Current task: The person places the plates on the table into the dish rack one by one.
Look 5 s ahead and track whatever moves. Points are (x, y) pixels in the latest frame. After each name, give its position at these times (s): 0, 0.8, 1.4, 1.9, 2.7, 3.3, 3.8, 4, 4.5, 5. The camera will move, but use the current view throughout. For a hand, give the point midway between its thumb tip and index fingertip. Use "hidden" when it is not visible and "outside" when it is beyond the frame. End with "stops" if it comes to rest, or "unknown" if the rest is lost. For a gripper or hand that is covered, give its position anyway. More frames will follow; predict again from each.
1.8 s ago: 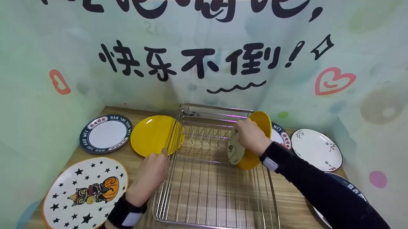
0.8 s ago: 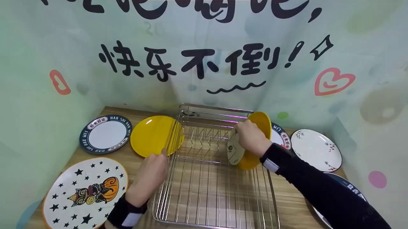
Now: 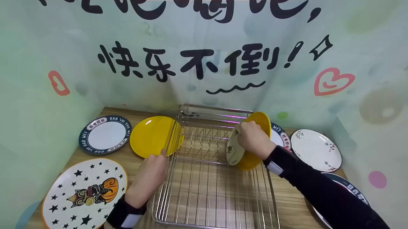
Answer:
right hand: (239, 130) (284, 140) (295, 160) (294, 155) (288, 154) (288, 154) (287, 152) (286, 151) (283, 150) (282, 152)

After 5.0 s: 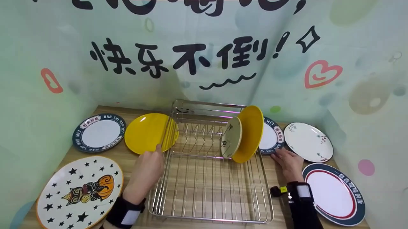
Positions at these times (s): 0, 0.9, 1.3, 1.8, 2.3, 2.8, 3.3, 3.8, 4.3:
small plate with blue lettered rim: (267, 136) (268, 137) (268, 137) (269, 137) (271, 137) (276, 132) (286, 127) (292, 122) (296, 118)
right hand: (275, 144) (276, 146) (274, 145) (277, 145) (281, 145) (288, 141) (299, 138) (307, 135) (310, 131)

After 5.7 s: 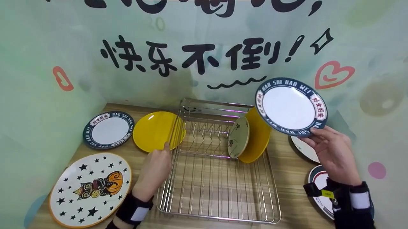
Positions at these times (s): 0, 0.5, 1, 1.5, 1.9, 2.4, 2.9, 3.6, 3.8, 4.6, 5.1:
small plate with blue lettered rim: (291, 107) (262, 112) (252, 117) (246, 117) (245, 119) (248, 120) (241, 125) (235, 134) stops
right hand: (311, 118) (288, 109) (271, 105) (265, 99) (261, 98) (256, 98) (245, 104) (238, 113) stops

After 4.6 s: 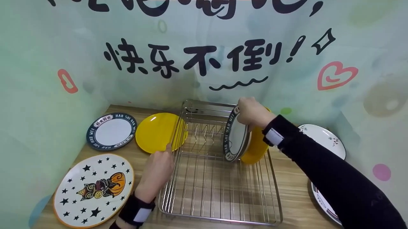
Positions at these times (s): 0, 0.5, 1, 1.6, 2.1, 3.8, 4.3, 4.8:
blue-rimmed plate with red ring: (325, 204) (325, 204) (325, 204) (325, 204) (325, 204) (305, 187) (299, 184) (299, 184)
right hand: (241, 114) (241, 113) (241, 113) (249, 107) (290, 117) (275, 175) (290, 165) (325, 172)

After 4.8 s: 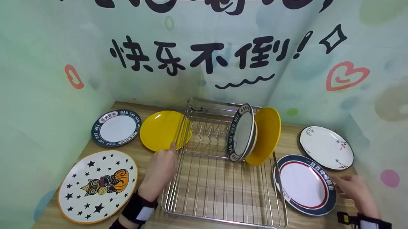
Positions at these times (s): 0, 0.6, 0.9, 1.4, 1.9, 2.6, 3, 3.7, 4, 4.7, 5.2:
blue-rimmed plate with red ring: (304, 184) (304, 185) (305, 184) (305, 184) (305, 184) (305, 184) (305, 184) (304, 183) (304, 182) (301, 179) (306, 168)
right hand: (332, 173) (323, 179) (324, 181) (323, 181) (323, 181) (323, 180) (323, 181) (321, 178) (321, 178) (322, 175) (327, 166)

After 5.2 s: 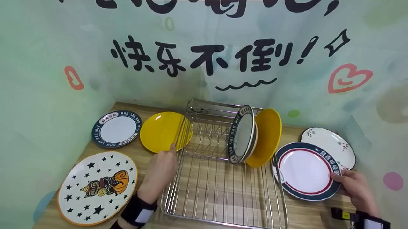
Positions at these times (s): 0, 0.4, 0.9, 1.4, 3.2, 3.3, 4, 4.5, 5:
blue-rimmed plate with red ring: (307, 171) (314, 161) (319, 156) (319, 154) (323, 141) (322, 138) (296, 119) (272, 116) (252, 121)
right hand: (328, 170) (334, 165) (339, 161) (340, 160) (347, 146) (347, 143) (323, 119) (299, 103) (272, 98)

